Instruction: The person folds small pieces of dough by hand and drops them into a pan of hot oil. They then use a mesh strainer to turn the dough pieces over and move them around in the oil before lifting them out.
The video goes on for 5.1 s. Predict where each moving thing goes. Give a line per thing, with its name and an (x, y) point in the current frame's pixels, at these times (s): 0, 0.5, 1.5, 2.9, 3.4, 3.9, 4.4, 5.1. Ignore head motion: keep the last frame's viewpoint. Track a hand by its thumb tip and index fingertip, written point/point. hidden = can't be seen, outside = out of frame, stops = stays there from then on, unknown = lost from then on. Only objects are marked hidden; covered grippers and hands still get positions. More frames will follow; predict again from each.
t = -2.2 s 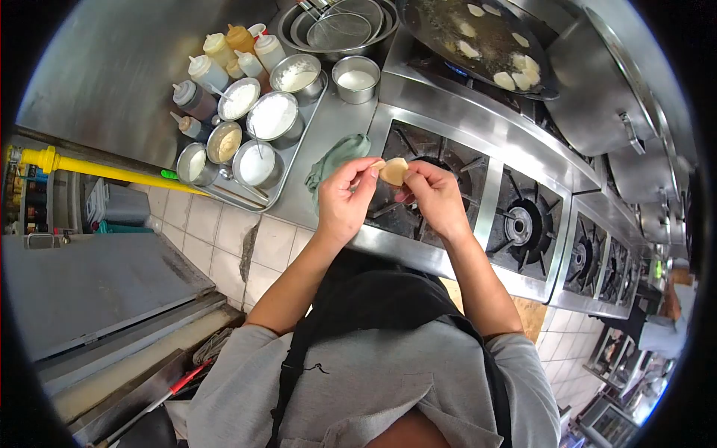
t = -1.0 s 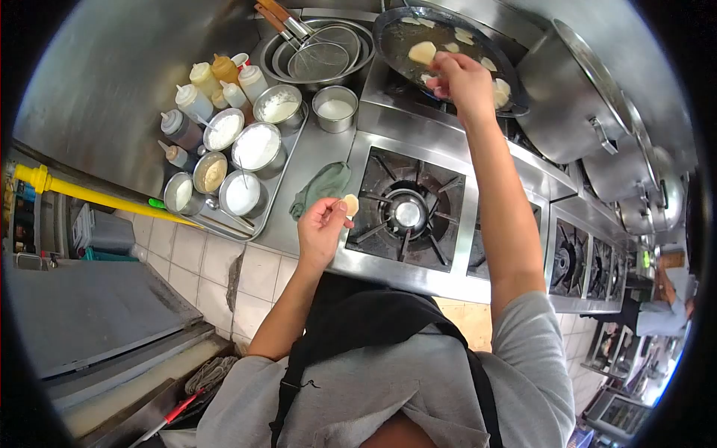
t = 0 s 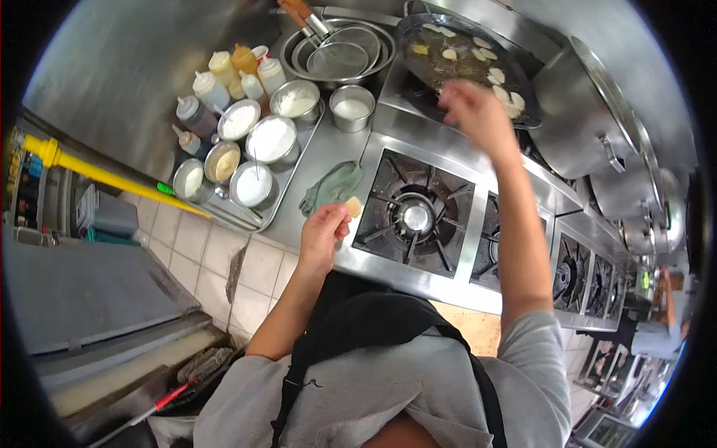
pale flat dough piece: (354, 207) (446, 59) (459, 69) hidden hidden hidden hidden hidden
left hand: (338, 204)/(344, 208) (362, 210)/(370, 211) (283, 321)/(281, 319) (445, 377)/(449, 358) (463, 361)/(471, 350) (256, 350)/(253, 350) (269, 258)/(265, 257) (232, 207)/(233, 197)
right hand: (448, 95)/(444, 89) (463, 58)/(460, 58) (388, 357)/(392, 361) (406, 334)/(412, 328) (413, 327)/(418, 317) (430, 387)/(428, 393) (437, 349)/(436, 350) (415, 359)/(415, 361)

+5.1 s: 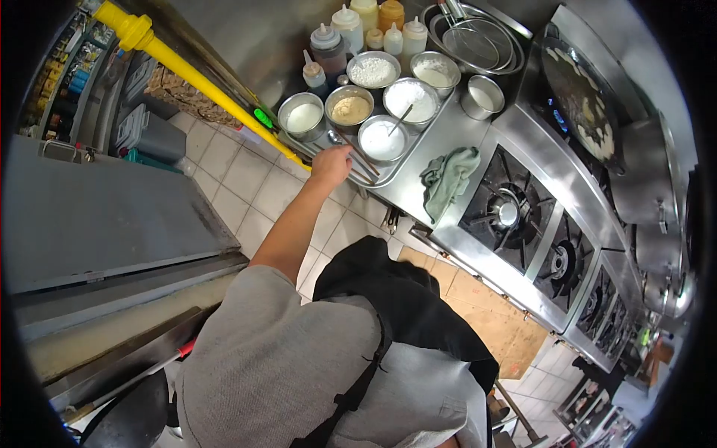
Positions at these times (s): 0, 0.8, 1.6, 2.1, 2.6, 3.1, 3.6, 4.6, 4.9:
mesh strainer with wooden handle: (470, 45) (470, 45) (470, 45) (464, 51) (469, 47) outside (598, 157) (594, 371) (658, 324)
left hand: (349, 155)/(350, 145) (351, 126)/(339, 132) outside (449, 5)/(440, 9) outside/(445, 3) outside (593, 280)/(598, 277) outside outside
right hand: (464, 342)/(462, 345) (455, 333)/(453, 337) (421, 332)/(420, 332) (424, 328)/(418, 334) (412, 331)/(408, 337) (439, 321)/(435, 327) (588, 374)/(607, 384) (528, 394)/(523, 391) (575, 372)/(578, 363)

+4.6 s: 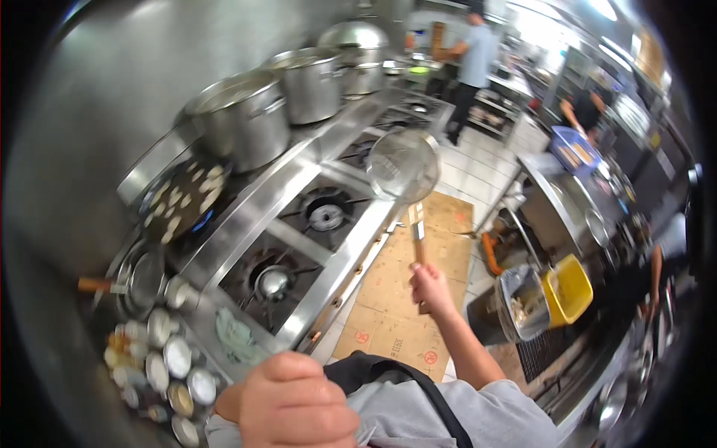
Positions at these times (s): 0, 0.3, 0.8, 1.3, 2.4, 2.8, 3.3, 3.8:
mesh strainer with wooden handle: (403, 167) (326, 111) (193, 143) (154, 184) (147, 188) (144, 187) (147, 189) (147, 196)
left hand: outside/(349, 441) (78, 384)/(66, 371) unknown
right hand: (414, 263)/(413, 268) (359, 235)/(354, 230) (252, 209)/(259, 209) (207, 206)/(216, 205) (188, 194)/(193, 190) (188, 193)/(194, 190) (195, 193)/(201, 192) (203, 200)/(210, 198)

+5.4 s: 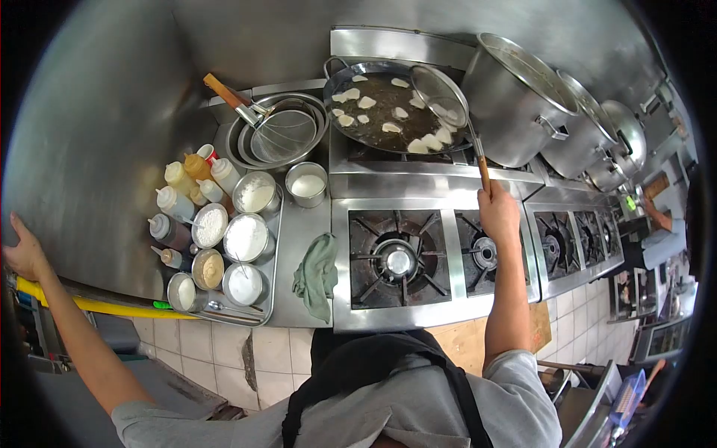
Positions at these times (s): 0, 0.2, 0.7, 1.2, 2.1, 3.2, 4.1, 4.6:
mesh strainer with wooden handle: (440, 96) (447, 89) (433, 81) (406, 85) (393, 90) (403, 109) (446, 81) (448, 89)
right hand: (486, 188)/(491, 190) (490, 186)/(494, 187) (479, 181)/(483, 182) (464, 185)/(468, 188) (465, 193)/(467, 193) (474, 213)/(476, 216) (489, 186)/(493, 188) (485, 190)/(488, 191)

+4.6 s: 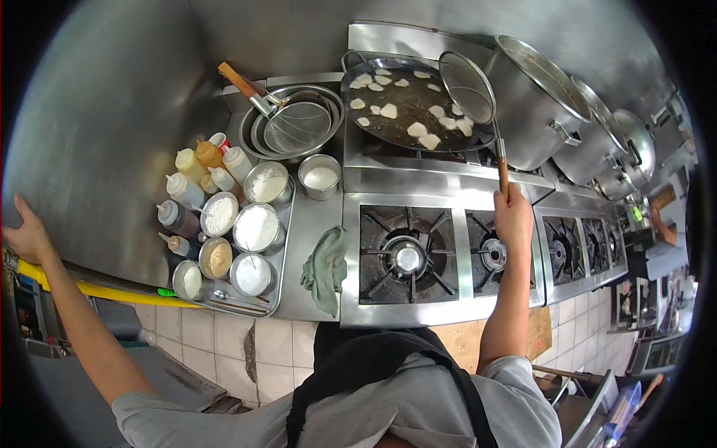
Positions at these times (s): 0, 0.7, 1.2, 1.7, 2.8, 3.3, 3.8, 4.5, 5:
mesh strainer with wooden handle: (467, 88) (462, 93) (414, 67) (374, 71) (400, 81) (434, 58) (566, 113) (454, 420) (466, 411)
right hand: (500, 190)/(502, 192) (497, 186)/(500, 185) (465, 154)/(469, 154) (434, 138)/(439, 138) (463, 174)/(466, 176) (484, 176)/(485, 171) (535, 258)/(541, 250) (443, 444)/outside (455, 441)/(450, 443)

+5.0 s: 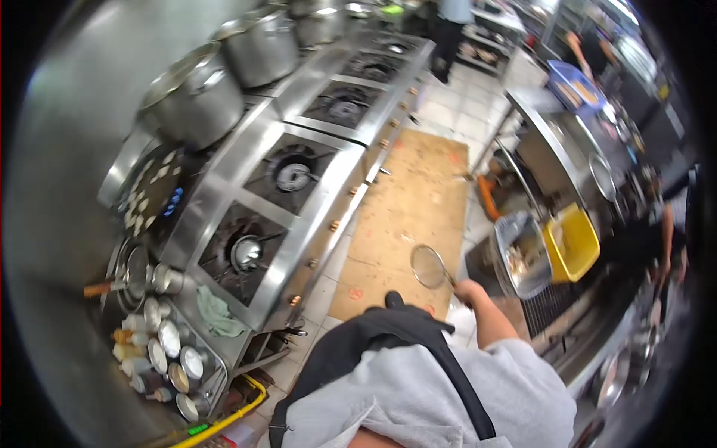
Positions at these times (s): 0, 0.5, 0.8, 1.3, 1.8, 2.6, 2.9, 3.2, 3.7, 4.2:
mesh strainer with wooden handle: (428, 267) (444, 256) (450, 264) (435, 310) (434, 362) (455, 371) (459, 376) stops
left hand: (300, 377)/(297, 376) (332, 308)/(328, 308) (334, 313)/(330, 311) (280, 377)/(278, 377) (282, 374)/(280, 371) (318, 358)/(313, 354) (324, 353)/(319, 348) (335, 342)/(330, 337) stops
right hand: (457, 290)/(459, 296) (470, 281)/(467, 283) (474, 291)/(473, 297) (453, 341)/(454, 346) (446, 398)/(449, 401) (460, 408)/(459, 411) stops

